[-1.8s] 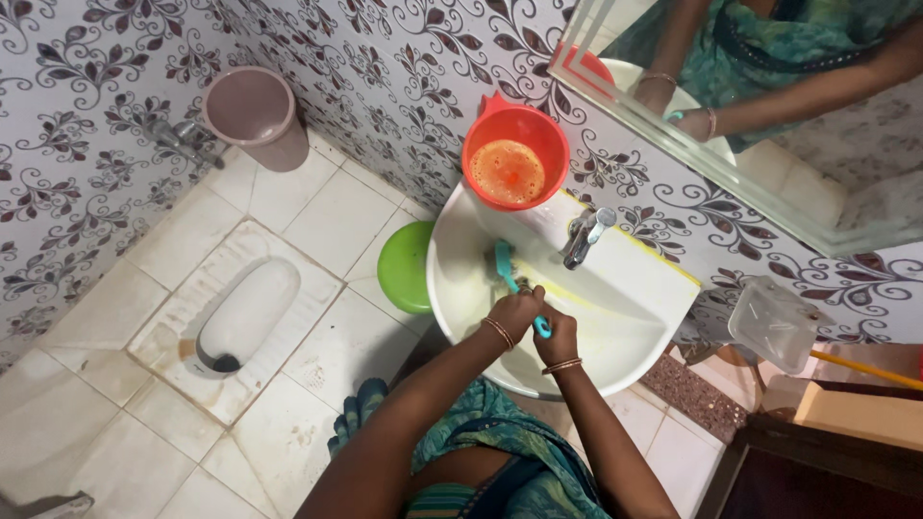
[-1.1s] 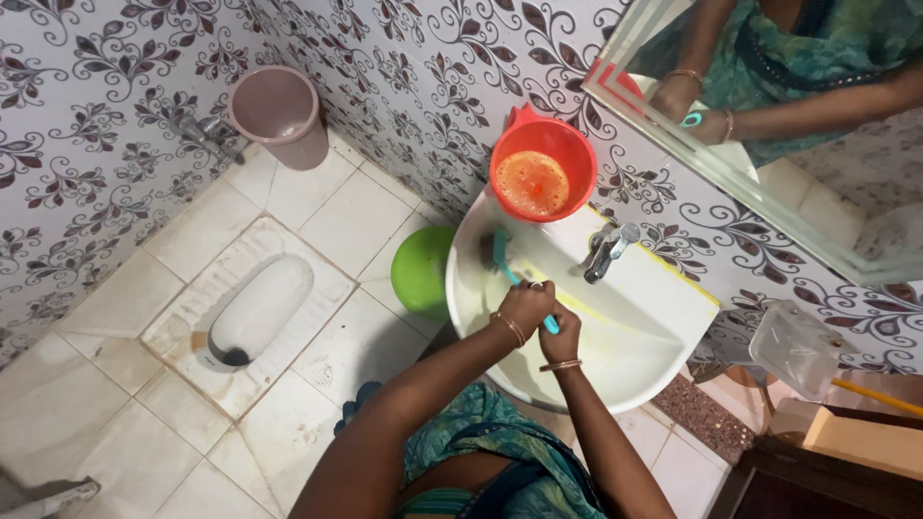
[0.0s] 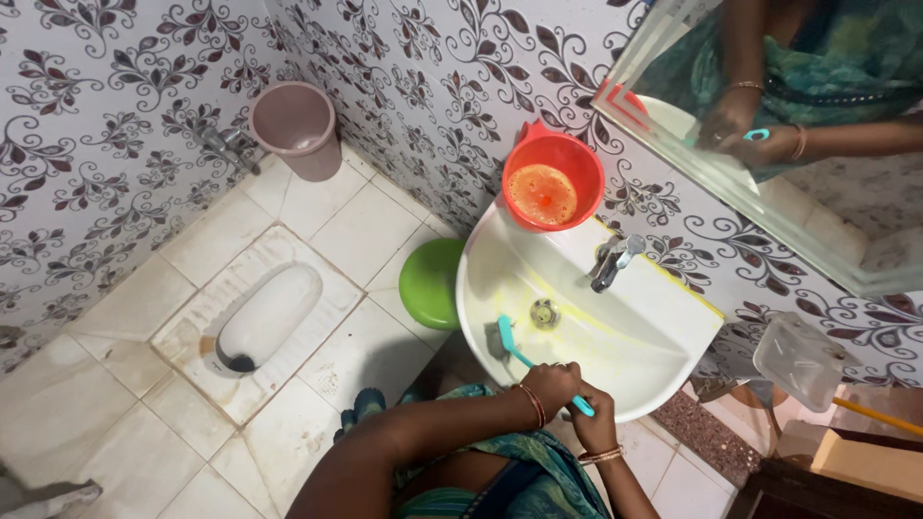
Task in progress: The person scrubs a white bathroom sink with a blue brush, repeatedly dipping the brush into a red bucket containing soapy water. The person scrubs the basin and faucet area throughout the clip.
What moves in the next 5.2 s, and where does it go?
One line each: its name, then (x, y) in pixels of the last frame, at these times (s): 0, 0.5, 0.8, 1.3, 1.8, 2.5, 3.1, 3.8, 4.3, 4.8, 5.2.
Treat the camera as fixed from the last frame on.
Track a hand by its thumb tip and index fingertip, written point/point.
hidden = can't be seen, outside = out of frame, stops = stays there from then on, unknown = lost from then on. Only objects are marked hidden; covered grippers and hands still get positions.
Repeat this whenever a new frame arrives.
turquoise blue scrub brush: (537, 369) (598, 315) (563, 236) (551, 230) (582, 301) (515, 295) (541, 357) (554, 332) (583, 386) (577, 368) (566, 376)
left hand: (562, 402)/(562, 378) (616, 356)/(628, 335) (578, 255)/(582, 248) (562, 246)/(566, 232) (612, 337)/(614, 325) (537, 320)/(539, 313) (561, 371)/(563, 359) (560, 361)/(567, 341) (599, 407)/(602, 391) (593, 375)/(602, 360) (582, 387)/(587, 369)
right hand: (565, 398)/(560, 384) (621, 374)/(624, 350) (582, 279)/(575, 254) (573, 261)/(564, 236) (612, 354)/(615, 332) (535, 332)/(532, 326) (563, 375)/(561, 365) (568, 371)/(563, 356) (598, 414)/(603, 410) (600, 384)/(595, 369) (590, 388)/(579, 377)

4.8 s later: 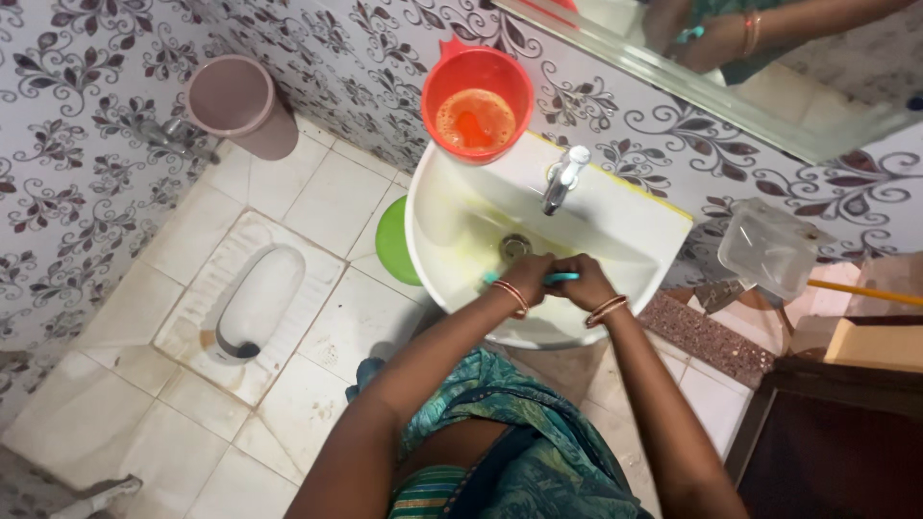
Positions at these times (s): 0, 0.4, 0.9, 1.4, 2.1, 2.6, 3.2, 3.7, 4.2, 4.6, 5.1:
turquoise blue scrub brush: (531, 278) (521, 287) (571, 303) (529, 287) (544, 297) (589, 306) (579, 292) (589, 286) (584, 264) (611, 255) (601, 250)
left hand: (549, 282)/(556, 266) (539, 295)/(542, 277) (594, 314)/(593, 290) (550, 297)/(552, 278) (555, 306)/(553, 287) (585, 311)/(599, 292) (581, 306)/(586, 298) (592, 329)/(599, 283) (594, 319)/(590, 257) (621, 324)/(617, 258) (608, 323)/(610, 258)
right hand: (552, 288)/(547, 275) (545, 294)/(533, 286) (593, 308)/(586, 302) (545, 298)/(540, 285) (560, 310)/(552, 296) (596, 318)/(585, 309) (583, 308)/(587, 306) (590, 311)/(592, 311) (598, 298)/(596, 279) (631, 300)/(629, 276) (634, 294)/(627, 270)

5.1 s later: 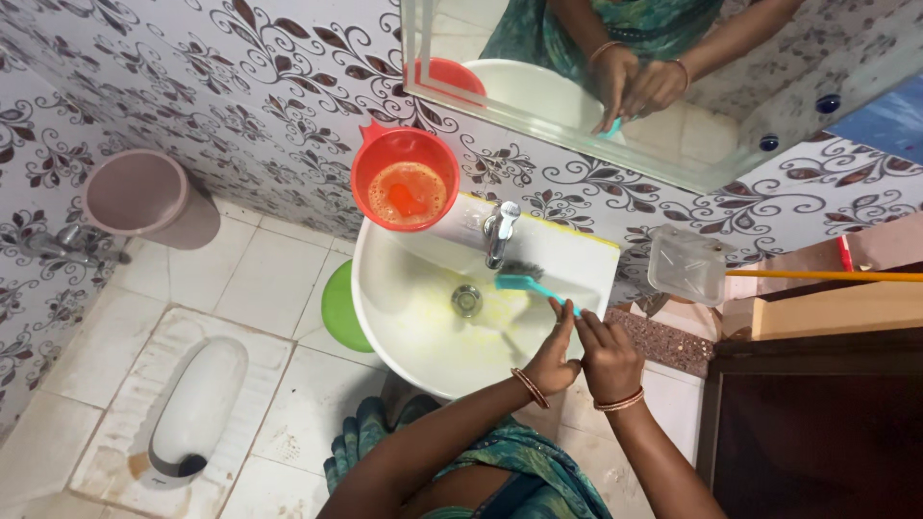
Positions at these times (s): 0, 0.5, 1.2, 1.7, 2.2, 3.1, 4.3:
turquoise blue scrub brush: (552, 297) (549, 294) (517, 275) (496, 272) (470, 275) (539, 303) (569, 298)
left hand: (572, 362)/(561, 302) (565, 354)/(551, 291) (525, 278)/(534, 260) (501, 280)/(506, 263) (488, 304)/(483, 274) (547, 342)/(542, 308) (574, 333)/(572, 306)
right hand: (590, 337)/(579, 316) (579, 326)/(567, 307) (543, 292)/(539, 277) (516, 294)/(512, 285) (503, 309)/(505, 281) (544, 340)/(554, 315) (567, 341)/(578, 304)

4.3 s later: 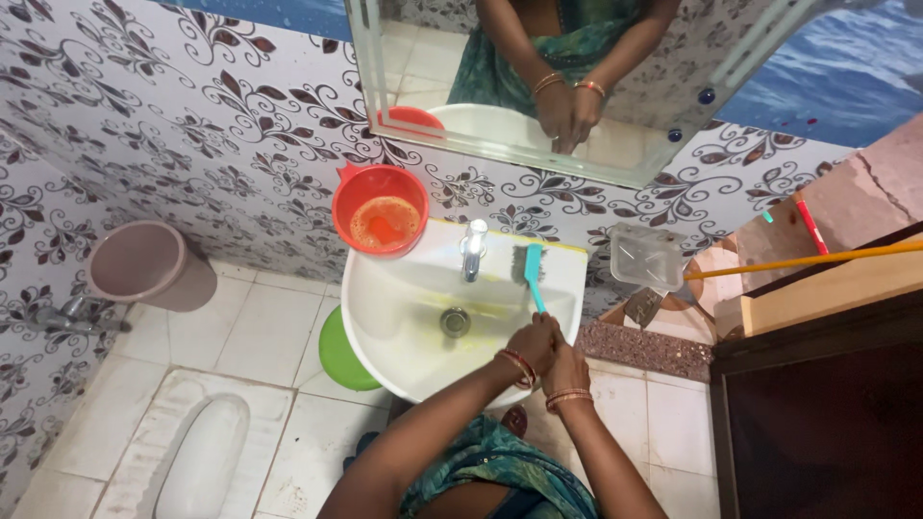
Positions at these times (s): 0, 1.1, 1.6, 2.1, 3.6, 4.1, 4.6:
turquoise blue scrub brush: (541, 307) (535, 293) (533, 302) (537, 283) (520, 295) (539, 306) (577, 308)
left hand: (552, 341)/(547, 317) (537, 318)/(536, 314) (533, 329)/(536, 315) (538, 307)/(541, 295) (523, 328)/(524, 311) (537, 346)/(540, 324) (574, 340)/(576, 316)
right hand: (542, 346)/(548, 310) (539, 340)/(545, 325) (545, 343)/(541, 321) (544, 313)/(543, 310) (541, 335)/(536, 318) (552, 356)/(551, 340) (585, 353)/(587, 338)

